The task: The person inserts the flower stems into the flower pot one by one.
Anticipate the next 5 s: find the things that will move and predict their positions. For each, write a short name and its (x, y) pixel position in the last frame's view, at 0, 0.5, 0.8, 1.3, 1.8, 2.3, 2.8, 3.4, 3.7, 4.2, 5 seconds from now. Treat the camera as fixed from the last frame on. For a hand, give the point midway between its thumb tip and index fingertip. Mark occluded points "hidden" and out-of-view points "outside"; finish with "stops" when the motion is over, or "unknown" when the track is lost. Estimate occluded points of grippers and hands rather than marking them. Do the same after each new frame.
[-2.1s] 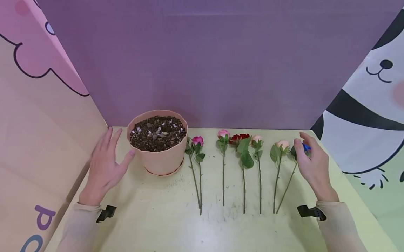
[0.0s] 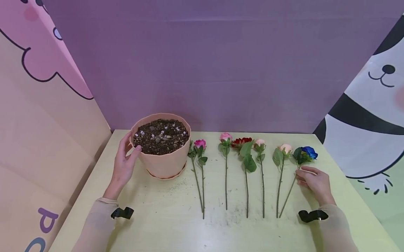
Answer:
blue rose: (302, 159) (301, 159) (302, 158) (307, 149) (315, 139) (311, 128) (306, 119) (301, 112) (294, 105) (292, 97) (253, 83)
right hand: (301, 168) (300, 167) (300, 167) (304, 159) (304, 149) (301, 140) (293, 133) (280, 124) (273, 118) (267, 108) (233, 98)

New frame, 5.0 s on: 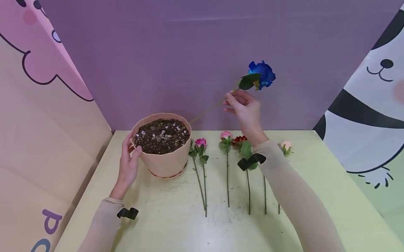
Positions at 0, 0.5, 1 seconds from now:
blue rose: (252, 80) (220, 78) (201, 73)
right hand: (233, 96) (209, 96) (190, 100)

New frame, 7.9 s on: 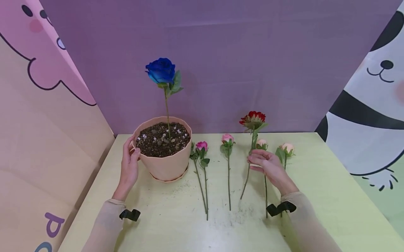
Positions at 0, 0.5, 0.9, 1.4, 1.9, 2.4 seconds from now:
red flower: (254, 134) (251, 121) (247, 105) (243, 86) (234, 70) (204, 69)
right hand: (255, 153) (251, 141) (245, 130) (236, 114) (222, 97) (201, 100)

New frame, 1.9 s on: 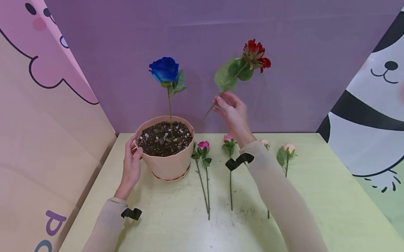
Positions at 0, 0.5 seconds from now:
red flower: (241, 70) (210, 69)
right hand: (225, 97) (203, 100)

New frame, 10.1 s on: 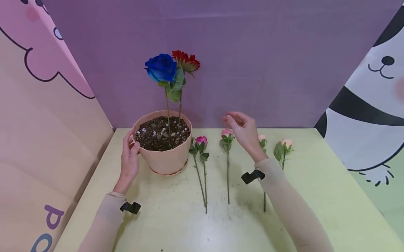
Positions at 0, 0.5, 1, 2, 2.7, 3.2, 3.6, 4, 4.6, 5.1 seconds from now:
large peach rose: (285, 152) (285, 152) (285, 152) (284, 152) (290, 144) (299, 135) (300, 123) (301, 114) (295, 101) (280, 76)
right hand: (233, 116) (272, 136) (288, 152) (287, 163) (288, 157) (291, 149) (290, 137) (287, 128) (277, 115) (265, 102)

